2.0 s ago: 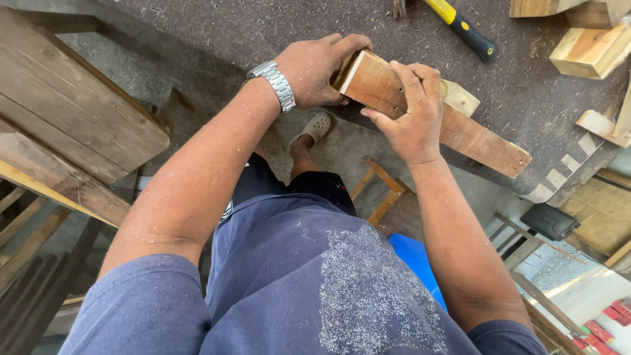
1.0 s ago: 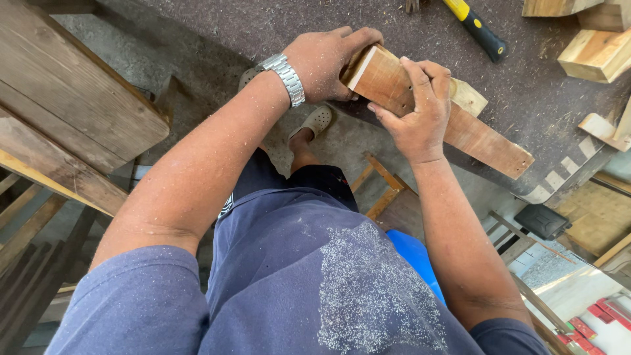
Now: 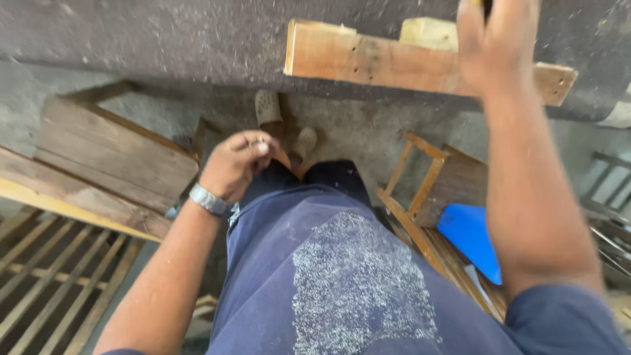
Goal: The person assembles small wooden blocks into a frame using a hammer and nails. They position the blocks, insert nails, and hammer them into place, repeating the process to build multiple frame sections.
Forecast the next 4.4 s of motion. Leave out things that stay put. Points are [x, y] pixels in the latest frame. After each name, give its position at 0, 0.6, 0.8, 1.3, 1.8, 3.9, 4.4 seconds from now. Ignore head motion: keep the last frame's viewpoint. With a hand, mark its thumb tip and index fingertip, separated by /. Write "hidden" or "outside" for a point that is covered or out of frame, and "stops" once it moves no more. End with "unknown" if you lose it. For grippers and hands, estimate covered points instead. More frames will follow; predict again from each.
yellow-handled claw hammer: [480, 4] [407, 192] [397, 197] [390, 158] [395, 113] [412, 113] [414, 100]
small metal nail: hidden hidden [282, 161] [330, 49] hidden hidden hidden
left hand: [264, 147]/[269, 141] [250, 228]/[252, 218] [268, 157]/[268, 146] [342, 44]/[340, 39] [345, 54]/[342, 50] [305, 85]/[309, 79] unknown
right hand: [478, 17]/[488, 18] [409, 215]/[411, 212] [402, 221]/[400, 215] [393, 190]/[394, 182] [398, 153]/[409, 137] [401, 141]/[402, 136] [403, 137]/[403, 131]

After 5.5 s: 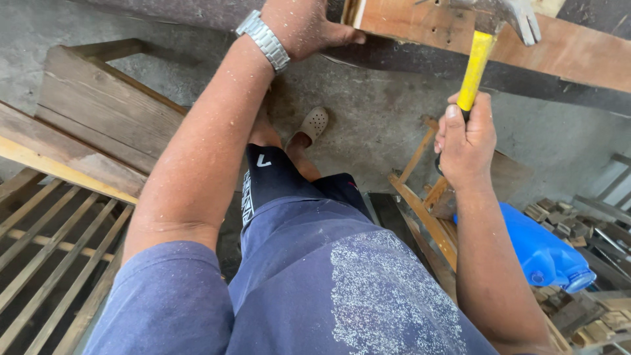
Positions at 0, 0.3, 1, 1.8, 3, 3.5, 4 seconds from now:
yellow-handled claw hammer: [474, 73] [468, 74] [486, 66] outside [436, 69] [443, 71] [441, 137]
left hand: [358, 40]/[331, 7] [371, 8]/[355, 22] outside outside outside outside [298, 89]/[301, 73]
right hand: [452, 107]/[451, 105] [446, 106]/[446, 105] [467, 116]/[467, 104] [543, 132]/[537, 132] [440, 106]/[454, 102] [431, 118]/[434, 119] [424, 167]/[422, 169]

